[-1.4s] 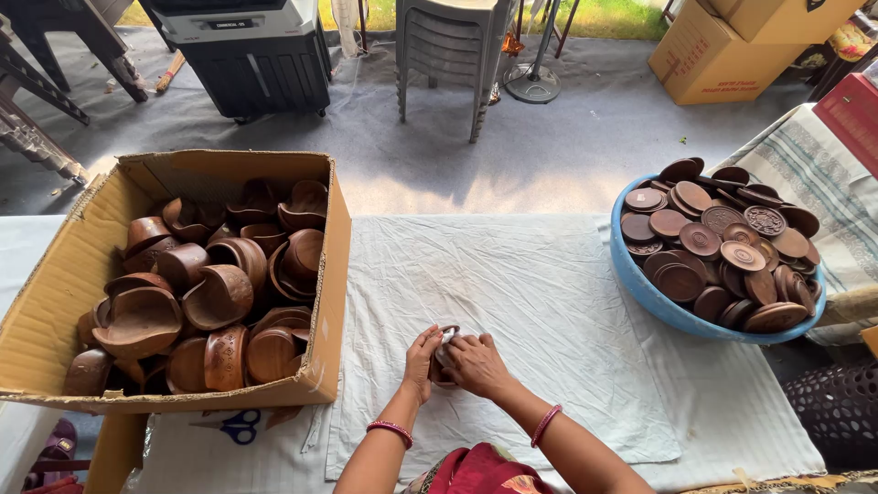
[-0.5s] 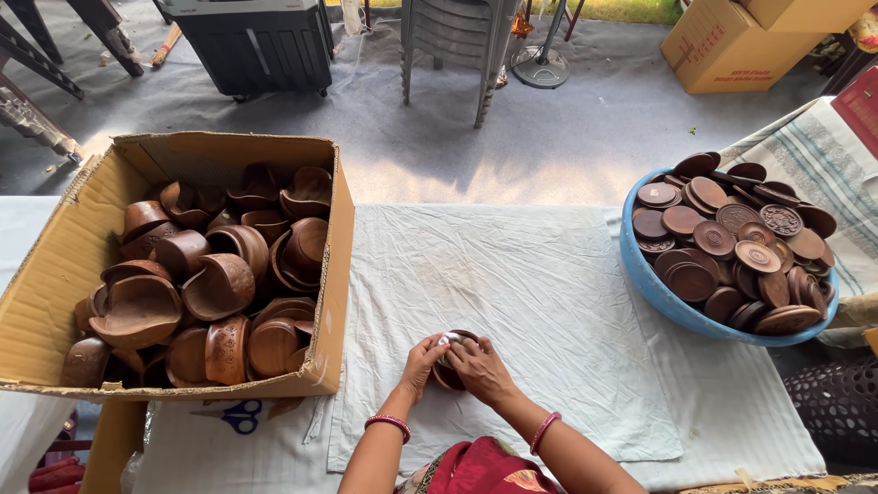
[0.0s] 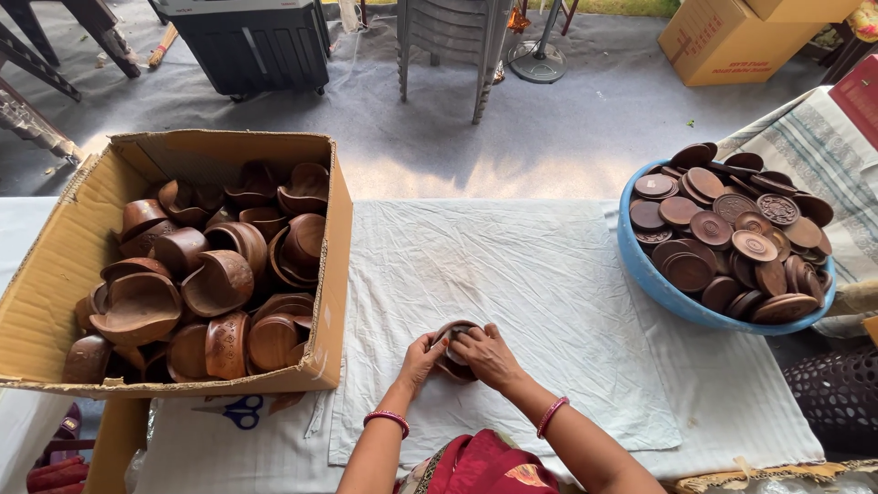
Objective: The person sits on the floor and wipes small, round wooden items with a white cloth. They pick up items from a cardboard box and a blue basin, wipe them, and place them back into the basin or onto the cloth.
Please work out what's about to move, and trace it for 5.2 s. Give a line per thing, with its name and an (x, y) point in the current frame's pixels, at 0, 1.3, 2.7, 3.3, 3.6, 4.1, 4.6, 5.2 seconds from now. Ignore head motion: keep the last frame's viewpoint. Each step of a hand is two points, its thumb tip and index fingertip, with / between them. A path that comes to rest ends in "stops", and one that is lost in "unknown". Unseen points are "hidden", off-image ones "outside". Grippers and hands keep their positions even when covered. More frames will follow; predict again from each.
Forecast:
small white wiping cloth: (456, 338) (457, 345) (477, 347) (461, 358) (468, 356) (473, 360) (460, 351) (461, 350)
left hand: (445, 338)/(448, 336) (456, 336)/(438, 322) (449, 347)/(448, 314) (447, 342)/(451, 309) (446, 342)/(455, 311) (470, 352)/(464, 316) (456, 327)/(449, 317) (459, 327)/(451, 308)
right hand: (460, 355)/(449, 346) (456, 354)/(454, 341) (487, 339)/(489, 328) (465, 355)/(457, 338) (466, 353)/(460, 346) (466, 365)/(469, 347) (458, 364)/(449, 354) (466, 342)/(467, 325)

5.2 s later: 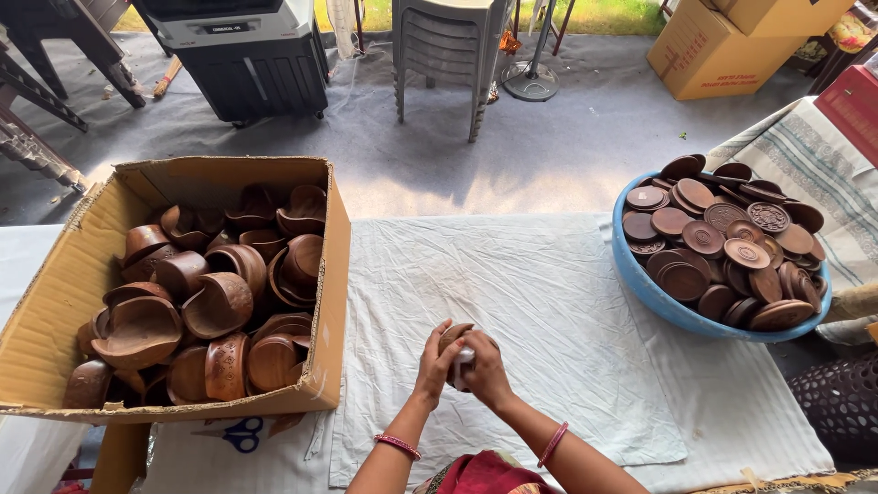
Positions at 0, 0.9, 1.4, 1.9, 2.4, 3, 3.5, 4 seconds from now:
round wooden coaster holder: (456, 353) (453, 357) (457, 360) (448, 352) (457, 355) (462, 372) (446, 370) (455, 362)
small white wiping cloth: (462, 362) (441, 366) (450, 338) (452, 367) (457, 371) (495, 340) (458, 341) (437, 367)
left hand: (459, 339)/(451, 321) (438, 332)/(450, 321) (441, 338)/(453, 335) (437, 343)/(433, 321) (424, 327)/(437, 318) (433, 337)/(458, 341) (422, 345)/(441, 348) (420, 348)/(439, 349)
right hand: (467, 354)/(468, 337) (450, 368)/(439, 359) (450, 368)/(437, 356) (454, 364)/(447, 356) (453, 357)/(440, 354) (479, 332)/(468, 344) (452, 372)/(458, 344) (449, 377)/(446, 371)

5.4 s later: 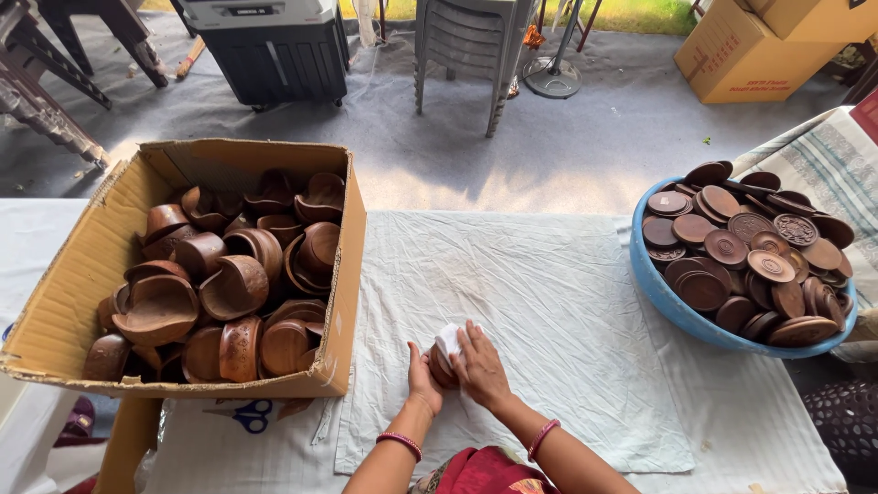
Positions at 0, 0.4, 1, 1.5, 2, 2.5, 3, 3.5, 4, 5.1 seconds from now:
round wooden coaster holder: (446, 364) (466, 337) (474, 328) (477, 327) (458, 326) (474, 332) (463, 316) (439, 311) (461, 328) (470, 322)
small white wiping cloth: (451, 340) (486, 333) (477, 300) (496, 355) (474, 298) (494, 357) (489, 334) (496, 356) (471, 302) (491, 363)
left hand: (407, 343)/(444, 341) (433, 322)/(468, 328) (486, 339)/(461, 353) (448, 330)/(459, 325) (483, 348)/(475, 323) (474, 352)/(476, 318) (476, 329)/(458, 308) (454, 330)/(439, 300) (445, 312)/(460, 305) (431, 297)/(449, 297)
right hand: (456, 352)/(463, 327) (495, 305)/(484, 294) (506, 301)/(486, 289) (504, 291)/(488, 305) (477, 315)/(476, 298) (500, 289)/(485, 306) (495, 285)/(483, 290) (473, 340)/(472, 333) (475, 304)/(472, 283) (507, 287)/(497, 305)

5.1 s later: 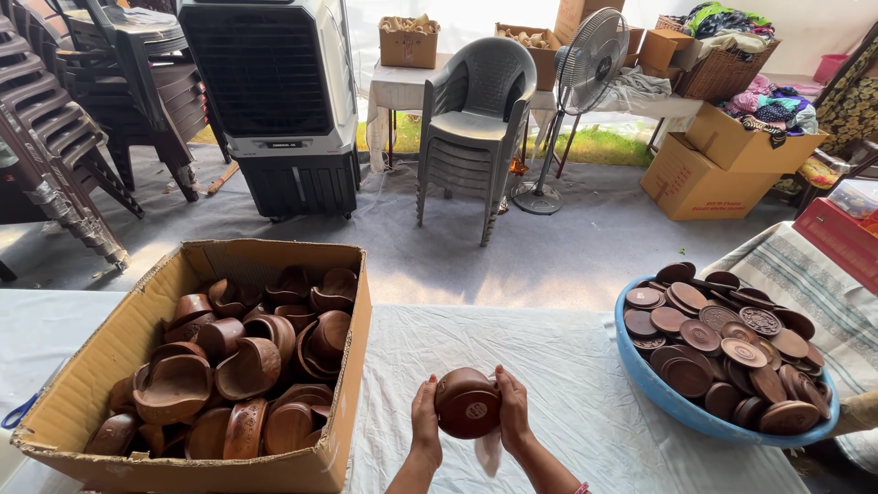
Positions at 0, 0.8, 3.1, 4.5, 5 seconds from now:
round wooden coaster holder: (468, 403) (452, 430) (475, 418) (466, 436) (479, 428)
small white wiping cloth: (490, 447) (488, 403) (474, 408) (466, 416) (470, 417)
left hand: (430, 377)/(447, 379) (443, 394)/(447, 383) outside (484, 464)/(439, 400) outside/(425, 451)
right hand: (502, 368)/(494, 386) (448, 442)/(442, 417) (467, 458)/(465, 425) (468, 435)/(472, 432) (471, 433)/(465, 420)

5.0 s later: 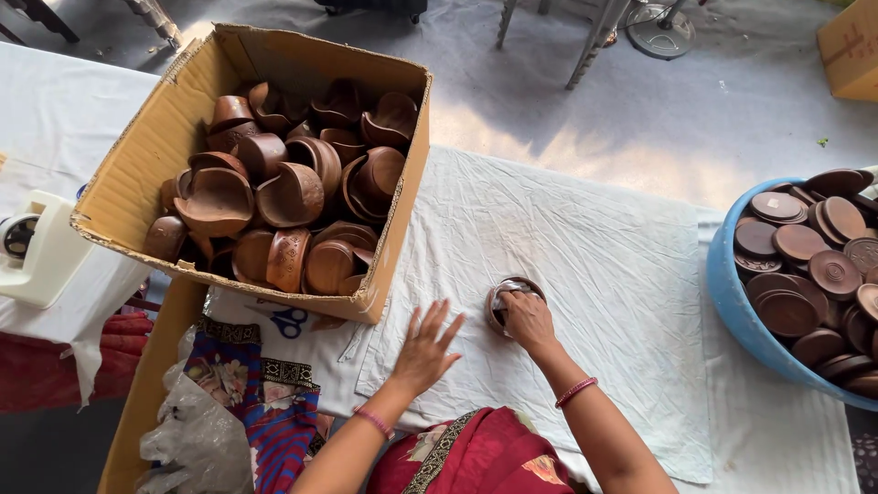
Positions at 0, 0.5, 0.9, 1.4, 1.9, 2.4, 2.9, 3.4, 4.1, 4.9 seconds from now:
round wooden coaster holder: (514, 306) (511, 305) (522, 308) (511, 323) (497, 322) (506, 321) (500, 323) (496, 322) (488, 309) (492, 304)
small white wiping cloth: (508, 294) (503, 296) (519, 301) (519, 332) (521, 313) (521, 307) (512, 304) (505, 307) (493, 290) (515, 291)
left hand: (456, 358)/(456, 317) (382, 452)/(381, 421) (484, 355)/(495, 293) (503, 354)/(497, 317) (489, 293)/(505, 295) (507, 302)/(510, 311) (498, 293)/(506, 306) (490, 285)/(503, 302) (480, 262)/(508, 276) (481, 268)/(502, 276)
right hand: (505, 308)/(502, 294) (509, 305)/(496, 300) (516, 314)/(512, 308) (529, 316)/(529, 313) (517, 295)/(529, 268) (539, 282)/(536, 268) (524, 285)/(521, 276) (525, 286)/(523, 269) (502, 286)/(510, 266) (524, 276)/(535, 250)

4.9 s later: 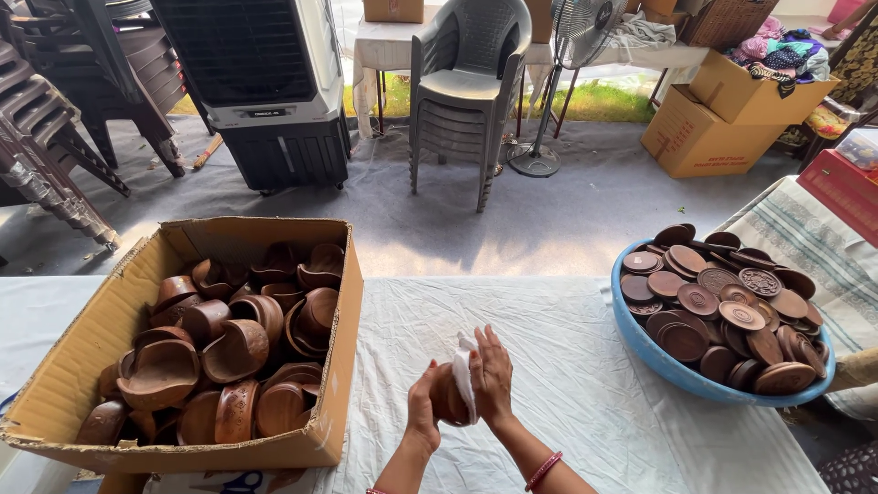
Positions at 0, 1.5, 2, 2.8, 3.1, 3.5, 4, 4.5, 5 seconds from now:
round wooden coaster holder: (450, 394) (445, 401) (454, 415) (437, 386) (448, 405) (452, 410) (449, 396) (453, 387) (450, 388)
small white wiping cloth: (465, 375) (448, 405) (458, 415) (453, 393) (455, 391) (455, 402) (470, 383) (444, 397) (439, 412)
left hand: (430, 362)/(453, 365) (431, 373)/(448, 369) (445, 384)/(463, 384) (402, 372)/(443, 365) (426, 371)/(449, 377) (429, 376)/(452, 378) (439, 376)/(442, 374) (437, 370)/(435, 357) (437, 375)/(434, 359)
right hand: (469, 358)/(472, 333) (454, 389)/(469, 354) (465, 376)/(475, 346) (453, 399)/(460, 366) (461, 371)/(462, 346) (461, 379)/(465, 355) (472, 349)/(471, 364) (436, 413)/(433, 379) (427, 429)/(435, 420)

